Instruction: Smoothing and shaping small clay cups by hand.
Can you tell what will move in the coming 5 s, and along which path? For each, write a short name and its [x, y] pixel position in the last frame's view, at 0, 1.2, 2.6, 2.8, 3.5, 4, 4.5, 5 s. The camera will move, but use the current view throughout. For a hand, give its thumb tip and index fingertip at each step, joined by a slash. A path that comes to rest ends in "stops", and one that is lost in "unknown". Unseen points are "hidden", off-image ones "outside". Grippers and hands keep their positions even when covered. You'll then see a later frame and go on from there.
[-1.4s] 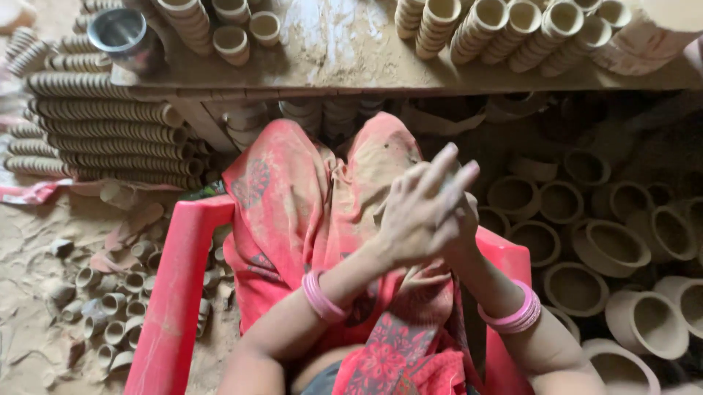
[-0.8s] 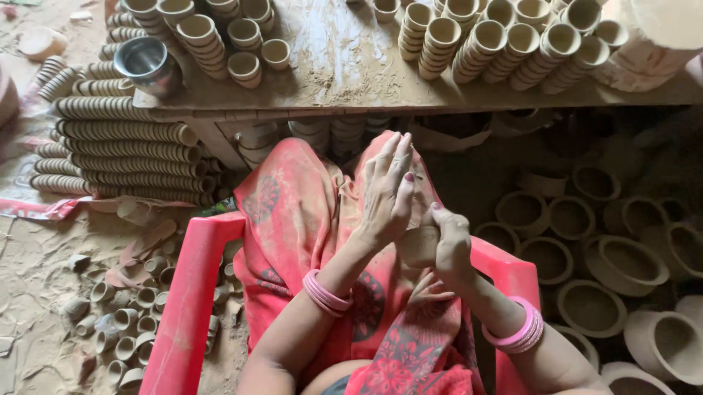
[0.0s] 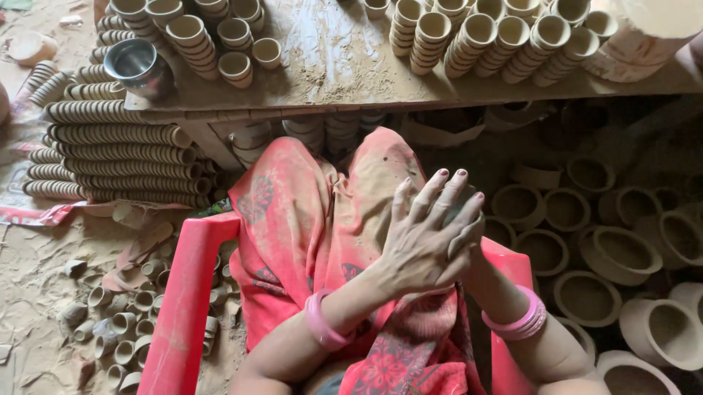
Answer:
small clay cup: hidden [427, 230] [393, 206] [388, 212] [388, 221] [385, 208] [399, 207] hidden
dusty grey sanding pad: [453, 208] [369, 175] [368, 199] [373, 193] [374, 214] [385, 185] [354, 197] [351, 223]
left hand: [464, 238]/[472, 190] [370, 160]/[366, 133] [352, 172]/[383, 151] [361, 176]/[391, 154] [383, 181]/[393, 156] [374, 177]/[397, 162] [334, 169]/[357, 144] [412, 206]/[403, 161]
right hand: [469, 214]/[463, 186] [444, 185]/[442, 209] [398, 230]/[399, 212] [394, 236]/[389, 219] [399, 235]/[390, 228] [393, 235]/[384, 220] [405, 230]/[401, 213] [401, 226]/[394, 211]

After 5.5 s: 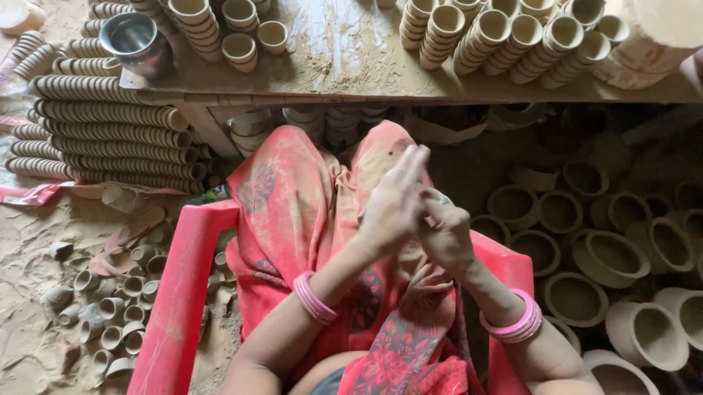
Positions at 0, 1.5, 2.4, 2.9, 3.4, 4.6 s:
small clay cup: hidden hidden [386, 205] [410, 201] [435, 190] [409, 198]
dusty grey sanding pad: hidden hidden [382, 168] [370, 187] [369, 187] [382, 190]
left hand: [419, 193]/[417, 150] [417, 201]/[411, 159] [352, 159]/[389, 149] [339, 158]/[369, 148] [336, 158]/[369, 146] [365, 170]/[394, 154]
right hand: [415, 218]/[406, 204] [413, 213]/[411, 186] [396, 222]/[415, 183] [399, 216]/[427, 179] [410, 209]/[458, 163] [391, 216]/[422, 171]

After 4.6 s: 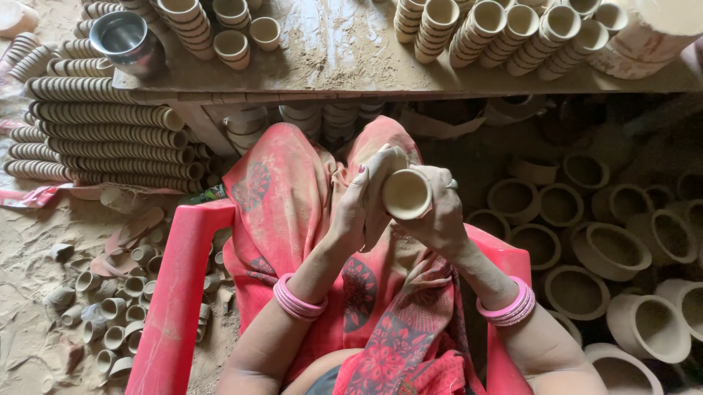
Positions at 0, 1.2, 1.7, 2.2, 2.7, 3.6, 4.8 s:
small clay cup: [406, 194] hidden [432, 186] [424, 190] [429, 193] hidden [428, 195]
dusty grey sanding pad: [379, 187] [371, 205] [369, 201] [371, 189] [373, 177] [388, 177] hidden
left hand: [362, 167]/[391, 150] [428, 218]/[432, 177] [427, 219]/[437, 183] [393, 197]/[411, 160] [423, 207]/[428, 167] [434, 213]/[441, 172] [373, 179]/[381, 147]
right hand: [389, 213]/[419, 167] [409, 205]/[428, 172] [409, 203]/[427, 168] [397, 205]/[427, 167] [404, 207]/[424, 169] [405, 202]/[429, 166] [399, 203]/[432, 170]

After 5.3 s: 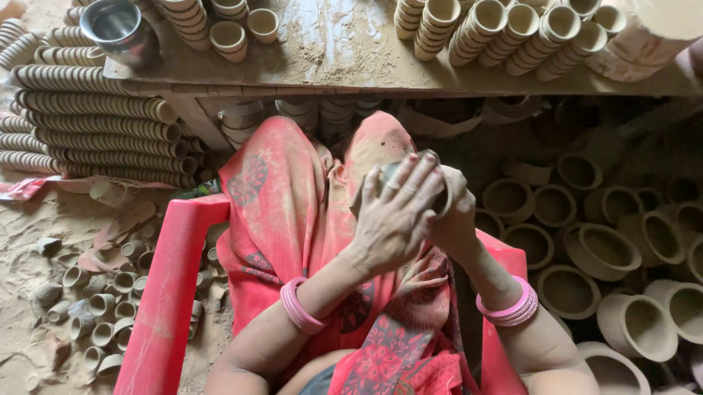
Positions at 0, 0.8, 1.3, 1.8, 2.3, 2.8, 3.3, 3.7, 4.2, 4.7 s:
small clay cup: [439, 194] [423, 196] [424, 200] [424, 204] [427, 193] [427, 206] [419, 198] [419, 191] [423, 188] [425, 185]
dusty grey sanding pad: [379, 182] [391, 186] [398, 188] hidden hidden hidden [359, 147] [374, 161] [354, 149] [341, 140]
left hand: [431, 215]/[435, 171] [374, 177]/[385, 146] [441, 223]/[451, 181] [414, 196]/[425, 161] [381, 178]/[384, 143] [427, 201]/[435, 164] [353, 151]/[354, 121] [378, 168]/[372, 127] [398, 184]/[399, 151] [315, 119]/[340, 109]
right hand: [410, 199]/[436, 170] [396, 212]/[422, 171] [404, 204]/[425, 169] [398, 214]/[417, 174] [398, 210]/[422, 172] [402, 208]/[416, 173] [398, 205]/[417, 172] [407, 208]/[426, 173] [399, 206]/[416, 167] [423, 213]/[439, 192]

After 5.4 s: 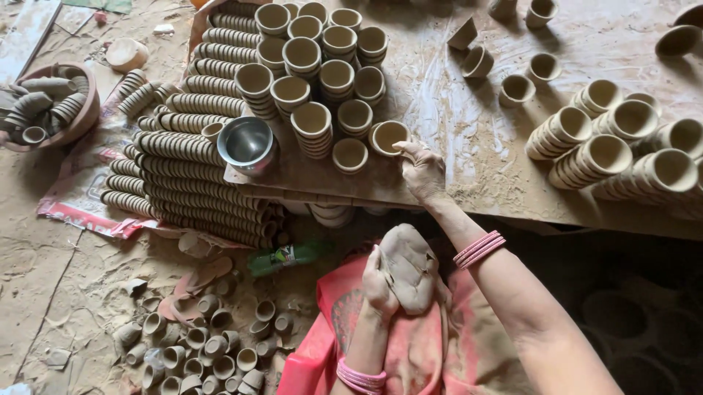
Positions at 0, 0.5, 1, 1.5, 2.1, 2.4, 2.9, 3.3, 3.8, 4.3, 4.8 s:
small clay cup: [390, 138] [364, 141] stops
dusty grey sanding pad: [408, 267] [408, 275] [399, 272] [397, 274] [398, 267] [399, 270] [396, 269] [399, 271] [401, 271] [398, 275] [414, 291]
small clay cup: [476, 63] [476, 63] [476, 63] [476, 63] [459, 71] [447, 86] [487, 89] [477, 78] [480, 154] [450, 190] [415, 266]
small clay cup: [543, 69] [543, 69] [543, 69] [543, 69] [543, 69] [543, 69] [520, 56] [460, 58] [441, 162] [458, 173] [458, 173]
small clay cup: [515, 91] [515, 91] [515, 91] [488, 92] [466, 115] stops
left hand: [376, 244]/[406, 232] [376, 250]/[409, 240] [365, 251]/[397, 239] [363, 253]/[394, 242] [365, 246]/[398, 236] [366, 249]/[397, 239] [363, 248]/[395, 238] [367, 249]/[396, 237] [368, 250]/[397, 236] [365, 252]/[396, 240] [374, 264]/[401, 245]
right hand: [403, 156]/[396, 143] [394, 166]/[403, 137] [442, 133]/[470, 105] [456, 127]/[470, 114] [460, 76]/[482, 55] [458, 87]/[460, 72] [505, 79]/[506, 74] [488, 76]/[481, 68] [476, 151]/[465, 146] [465, 185]/[461, 174] [434, 273]/[427, 247]

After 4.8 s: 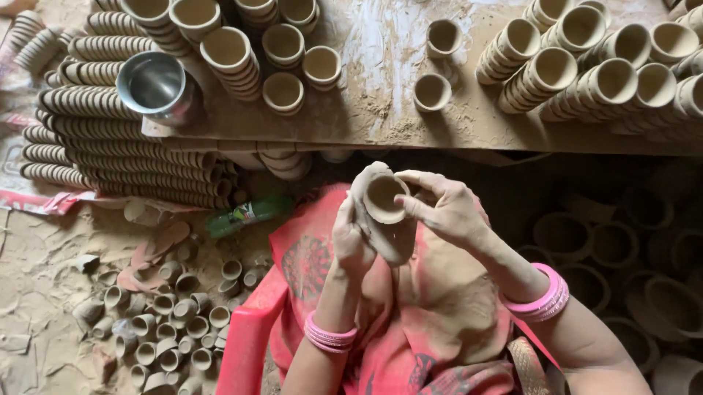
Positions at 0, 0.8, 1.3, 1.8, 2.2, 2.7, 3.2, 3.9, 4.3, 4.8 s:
dusty grey sanding pad: [384, 222] [428, 260] [436, 270] [451, 289] [468, 295] [476, 314] [442, 287] [448, 279] [415, 249] [444, 268]
small clay cup: [387, 199] [525, 301] [499, 266] [482, 275] [507, 287] [517, 278] [510, 272] [513, 274] [489, 285] [506, 272]
left hand: [345, 195]/[373, 177] [389, 242]/[424, 224] [410, 247]/[441, 225] [442, 260]/[468, 226] [448, 266]/[473, 239] [488, 313]/[493, 259] [509, 313]/[500, 257] [500, 306]/[500, 258] [401, 241]/[408, 199] [487, 309]/[494, 269]
right hand: [403, 199]/[399, 176] [496, 323]/[544, 257] [540, 260]/[484, 263] [513, 281]/[481, 270] [522, 292]/[517, 272] [527, 286]/[512, 266] [498, 285]/[496, 275] [497, 283]/[493, 276] [510, 290]/[500, 276] [513, 272]/[503, 255]

